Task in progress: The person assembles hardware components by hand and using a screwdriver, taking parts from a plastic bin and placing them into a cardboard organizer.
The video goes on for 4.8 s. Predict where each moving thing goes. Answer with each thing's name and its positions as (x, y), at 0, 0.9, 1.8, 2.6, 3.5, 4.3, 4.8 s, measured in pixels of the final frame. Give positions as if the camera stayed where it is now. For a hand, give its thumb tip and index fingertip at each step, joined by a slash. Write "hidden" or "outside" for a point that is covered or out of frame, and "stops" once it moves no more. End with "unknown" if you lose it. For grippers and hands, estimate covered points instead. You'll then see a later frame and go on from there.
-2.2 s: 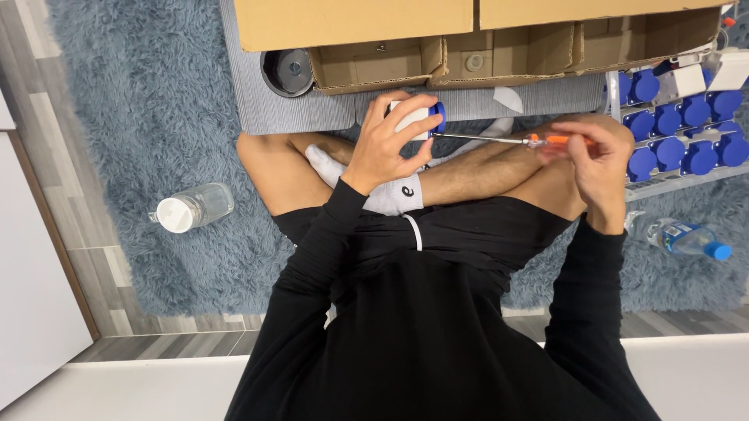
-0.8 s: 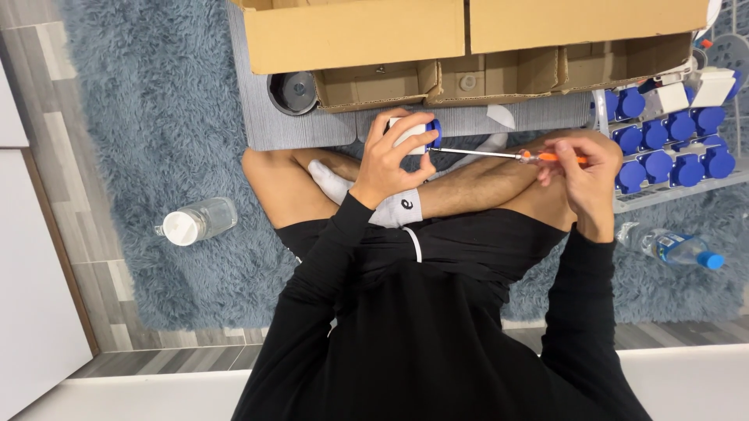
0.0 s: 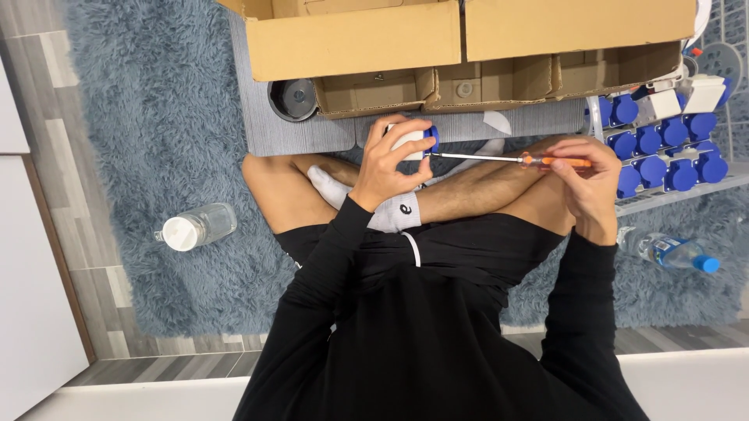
orange-handled screwdriver: (524, 160) (534, 163) (539, 153) (540, 157) (523, 157) stops
left hand: (424, 152)/(433, 143) (431, 150)/(435, 149) (416, 143)/(402, 132) (429, 152)/(420, 132) (429, 155)/(428, 143) stops
right hand: (550, 158)/(556, 154) (561, 171)/(571, 162) (572, 165)/(581, 155) (589, 158)/(593, 154) (566, 154)/(568, 152) (555, 159)/(552, 146) (548, 156)/(553, 154)

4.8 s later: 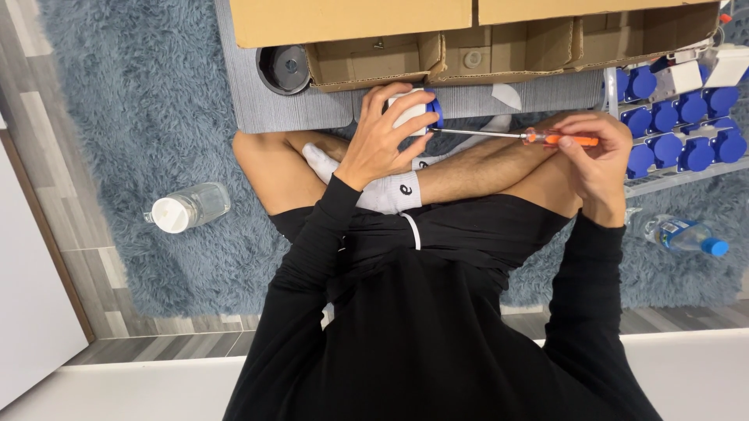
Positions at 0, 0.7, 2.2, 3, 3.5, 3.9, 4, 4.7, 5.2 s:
right hand: (559, 135)/(564, 133) (558, 132)/(561, 131) (549, 146)/(558, 128) (562, 129)/(550, 127) (554, 144)/(564, 130) (564, 126)/(557, 126) stops

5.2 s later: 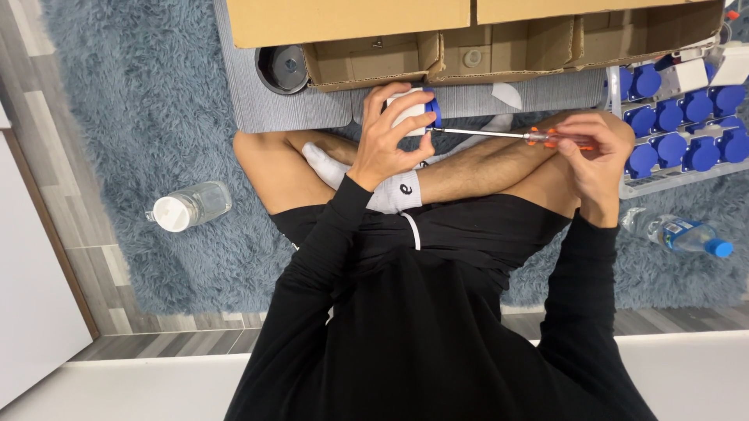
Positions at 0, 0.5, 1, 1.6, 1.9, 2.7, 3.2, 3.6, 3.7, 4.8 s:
orange-handled screwdriver: (527, 136) (531, 137) (543, 122) (530, 99) stops
blue socket cover with black terminal insert: (432, 110) (431, 109) (431, 110) (433, 110) (431, 111) (435, 113) (446, 154) (424, 186) (423, 186) (374, 166)
left hand: (425, 127)/(432, 118) (433, 124)/(437, 114) (420, 120)/(420, 112) (384, 78)/(373, 78) (428, 127)/(420, 117) (419, 131)/(422, 110) (404, 157)/(401, 138) (410, 179)/(422, 155) (410, 179)/(422, 156) (364, 171)/(366, 140)
right hand: (558, 137)/(560, 129) (566, 146)/(572, 134) (574, 131)/(581, 120) (552, 109)/(563, 99) (545, 100)/(550, 95) (431, 133)/(439, 109) (444, 176)/(474, 134) (423, 203)/(429, 161) (425, 201)/(427, 163) (492, 159)/(496, 162)

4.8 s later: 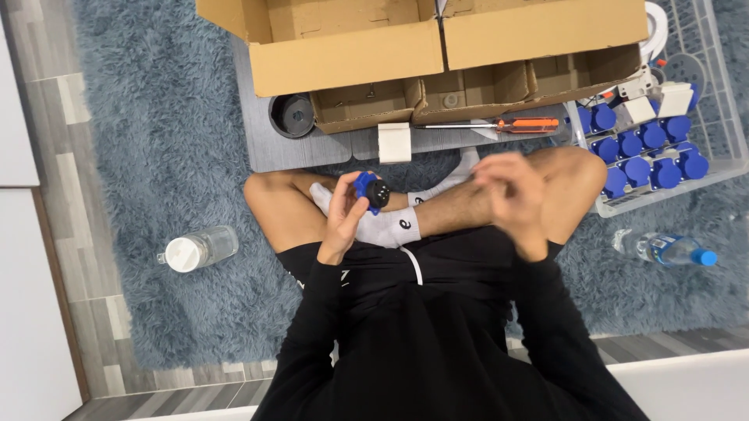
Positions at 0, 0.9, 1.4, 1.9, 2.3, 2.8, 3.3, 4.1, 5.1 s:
orange-handled screwdriver: (495, 125) (495, 125) (498, 128) (483, 198) (438, 236) (455, 198) (456, 189) (456, 193) (453, 206)
blue socket cover with black terminal insert: (372, 192) (387, 200) (374, 210) (377, 196) (375, 197) (375, 181) (383, 177) stops
black gasket ring: (496, 185) (439, 90) stops
left hand: (363, 197)/(364, 172) (397, 221)/(373, 194) (396, 230)/(384, 191) (398, 216)/(388, 171) (397, 215)/(382, 179) (401, 189)/(385, 165) (407, 178)/(396, 157) (400, 179)/(398, 168) (398, 180)/(400, 173)
right hand: (474, 175)/(478, 177) (450, 146)/(452, 136) (468, 133)/(452, 134) (484, 175)/(483, 161) (442, 225)/(432, 216) (447, 199)/(435, 182) (444, 181)/(426, 172) (432, 195)/(416, 182) (421, 201)/(405, 189)

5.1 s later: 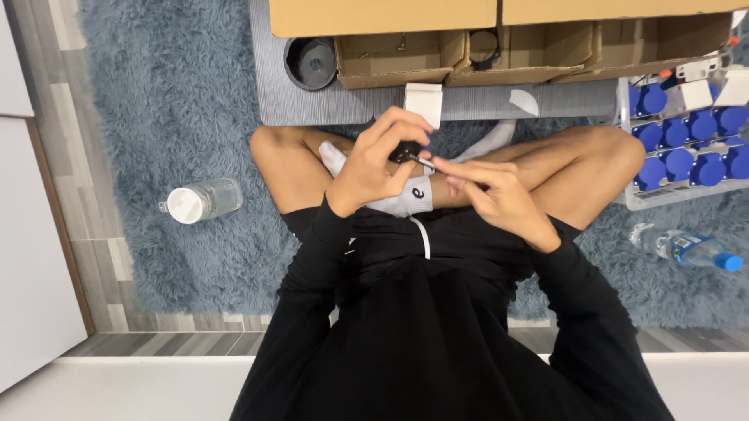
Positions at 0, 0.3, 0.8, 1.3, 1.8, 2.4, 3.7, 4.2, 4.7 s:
orange-handled screwdriver: (485, 187) (482, 181) (468, 204) (488, 172) (479, 187) (482, 169) (482, 179) (492, 163) (474, 179)
blue socket cover with black terminal insert: (408, 151) (406, 151) (405, 156) (405, 150) (403, 149) (402, 134) (404, 144) (397, 139) (420, 153)
left hand: (424, 151)/(429, 143) (425, 151)/(429, 144) (418, 157)/(427, 163) (416, 156)/(421, 138) (417, 154)/(426, 142) (427, 135)/(420, 120) (419, 147)/(422, 132) (417, 149)/(413, 116) (418, 141)/(439, 135)
right hand: (446, 177)/(431, 162) (454, 177)/(441, 163) (449, 187)/(430, 184) (466, 169)/(454, 156) (451, 176)/(437, 165) (457, 166)/(450, 151) (450, 169)/(439, 161) (463, 158)/(459, 147) (423, 180)/(456, 133)

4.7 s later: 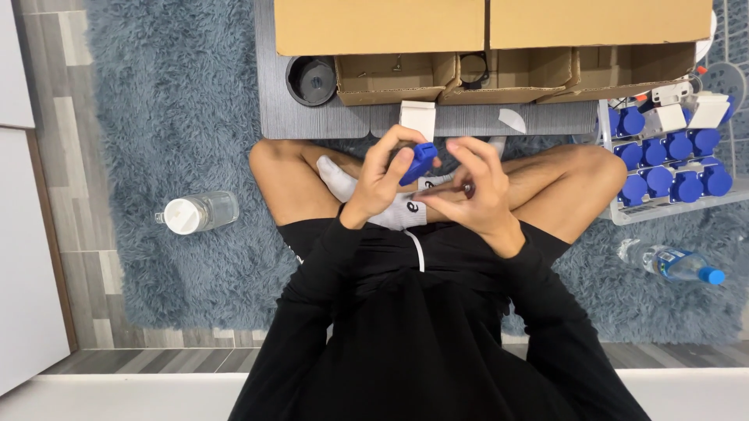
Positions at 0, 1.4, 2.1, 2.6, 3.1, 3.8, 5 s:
orange-handled screwdriver: (467, 187) (466, 185) (484, 179) (483, 181) (490, 181) (477, 185) (482, 171)
blue socket cover with black terminal insert: (415, 161) (419, 167) (424, 158) stops
left hand: (413, 149)/(433, 144) (399, 140)/(428, 144) (442, 178)/(425, 132) (431, 169)/(424, 134) (431, 178)/(421, 127) (424, 174)/(419, 132) (433, 186)/(426, 141)
right hand: (418, 188)/(449, 143) (420, 200)/(448, 133) (456, 162)/(449, 131) (444, 167)/(447, 138) (442, 169)/(449, 141) (438, 171)/(442, 152) (453, 159)/(451, 137)

